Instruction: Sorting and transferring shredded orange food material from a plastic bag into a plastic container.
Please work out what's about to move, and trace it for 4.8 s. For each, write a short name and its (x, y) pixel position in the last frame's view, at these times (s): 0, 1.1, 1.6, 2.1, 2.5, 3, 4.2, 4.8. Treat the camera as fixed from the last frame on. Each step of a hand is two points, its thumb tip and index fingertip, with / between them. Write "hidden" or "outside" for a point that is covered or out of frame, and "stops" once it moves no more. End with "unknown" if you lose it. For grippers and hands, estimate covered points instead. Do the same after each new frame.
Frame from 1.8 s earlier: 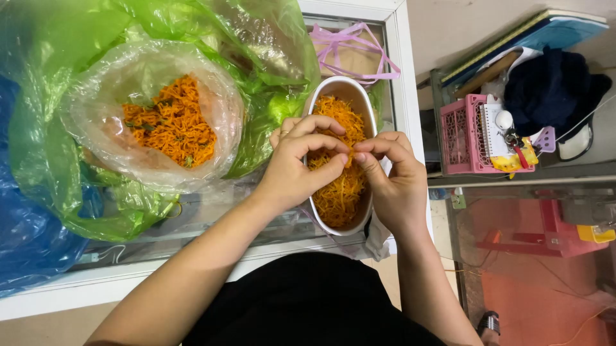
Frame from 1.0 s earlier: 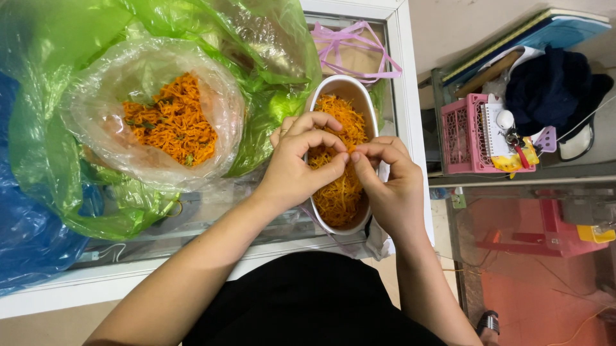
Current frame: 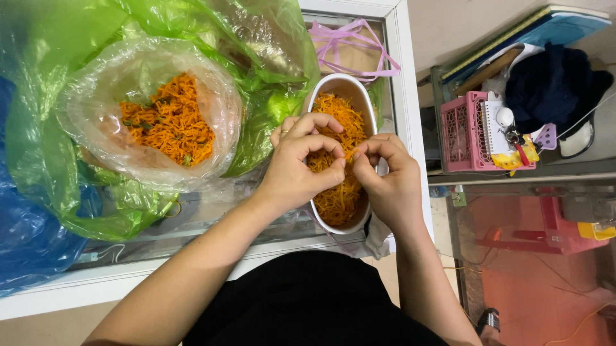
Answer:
right hand: (358, 157)/(359, 156) (365, 153)/(369, 147) (354, 161)/(356, 155) (355, 163)/(357, 158) (364, 155)/(365, 154) (357, 161)/(359, 157) stops

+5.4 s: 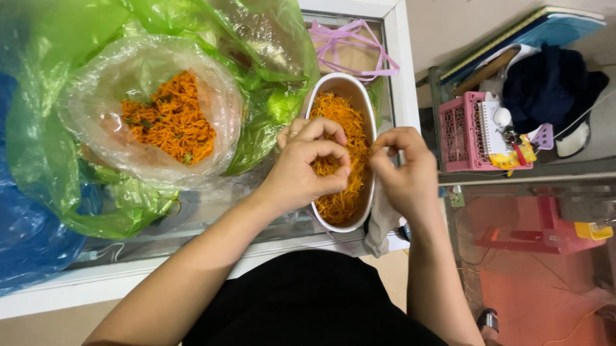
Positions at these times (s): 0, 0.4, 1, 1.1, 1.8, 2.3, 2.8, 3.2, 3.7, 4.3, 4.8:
left hand: (347, 178)/(344, 171) (335, 161)/(333, 156) (331, 155)/(331, 150) (329, 153)/(330, 149) (335, 156)/(333, 150) (346, 169)/(343, 164) (347, 172)/(343, 167) (343, 168)/(339, 163) stops
right hand: (378, 151)/(378, 148) (369, 154)/(371, 150) (359, 163)/(360, 154) (358, 173)/(361, 168) (354, 186)/(359, 181) (358, 171)/(361, 166) (357, 173)/(361, 169) (367, 163)/(373, 165) (355, 163)/(360, 159) stops

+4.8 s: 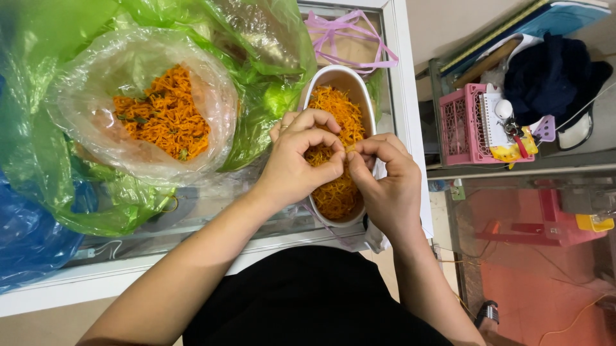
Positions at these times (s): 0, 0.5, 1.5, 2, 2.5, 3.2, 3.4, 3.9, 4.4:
left hand: (342, 164)/(335, 156) (344, 165)/(339, 157) (340, 165)/(334, 158) (334, 150)/(331, 145) (327, 149)/(328, 143) (327, 146)/(321, 138) (324, 144)/(323, 138) (325, 145)/(324, 138) (340, 159)/(337, 153)
right hand: (352, 157)/(355, 155) (356, 156)/(358, 153) (350, 156)/(352, 158) (374, 144)/(372, 145) (366, 150)/(369, 145) (383, 142)/(379, 132) (366, 164)/(368, 156) (358, 166)/(363, 163) (356, 154)/(358, 151)

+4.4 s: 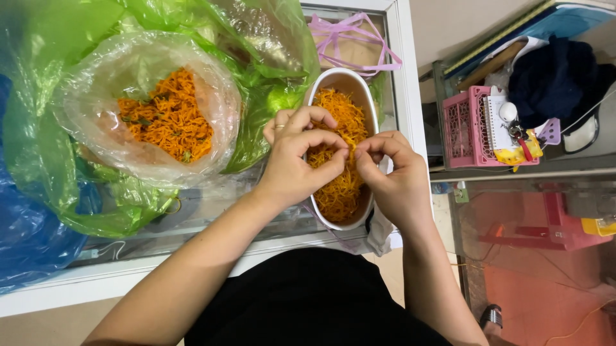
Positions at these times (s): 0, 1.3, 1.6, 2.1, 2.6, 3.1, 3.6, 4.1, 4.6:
small clump of orange food shreds: hidden hidden hidden hidden hidden hidden hidden (271, 116) (352, 132)
left hand: (343, 159)/(340, 154) (338, 148)/(330, 148) (338, 150)/(325, 147) (329, 138)/(324, 123) (308, 124)/(306, 103) (293, 130)/(291, 111) (301, 134)/(297, 114) (320, 128)/(317, 112) (353, 141)/(346, 127)
right hand: (359, 155)/(361, 152) (362, 149)/(373, 146) (365, 146)/(375, 138) (339, 131)/(343, 120) (183, 138)/(178, 122) (233, 162)/(213, 133) (223, 151)/(224, 141) (283, 118)/(282, 114) (360, 141)/(360, 137)

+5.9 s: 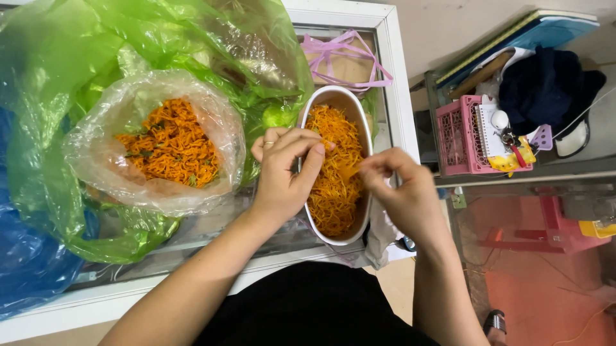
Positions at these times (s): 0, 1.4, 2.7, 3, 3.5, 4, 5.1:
left hand: (324, 151)/(326, 148) (338, 164)/(333, 160) (341, 164)/(335, 157) (337, 166)/(332, 162) (330, 164)/(324, 161) (333, 166)/(331, 159) (320, 148)/(319, 143)
right hand: (365, 173)/(365, 167) (348, 162)/(352, 150) (357, 160)/(360, 156) (344, 166)/(351, 160) (370, 152)/(375, 150) (342, 162)/(347, 157) (343, 174)/(347, 168)

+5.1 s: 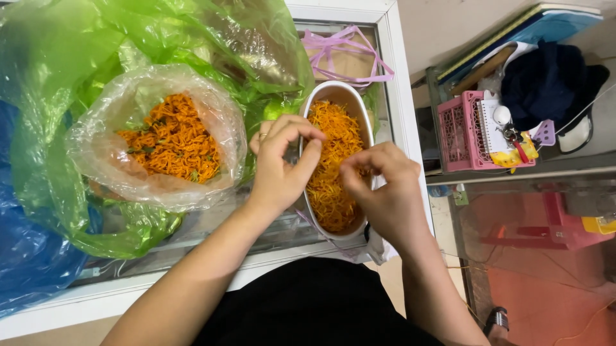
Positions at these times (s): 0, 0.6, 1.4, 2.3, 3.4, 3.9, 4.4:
left hand: (321, 145)/(320, 141) (339, 167)/(331, 163) (335, 172)/(329, 166) (337, 167)/(331, 161) (355, 170)/(349, 165) (374, 175)/(373, 169) (367, 156)/(364, 152)
right hand: (344, 170)/(347, 165) (349, 157)/(353, 151) (360, 147)/(363, 145) (349, 163)/(349, 161) (384, 157)/(389, 150) (439, 143)/(441, 132) (427, 104)/(414, 102)

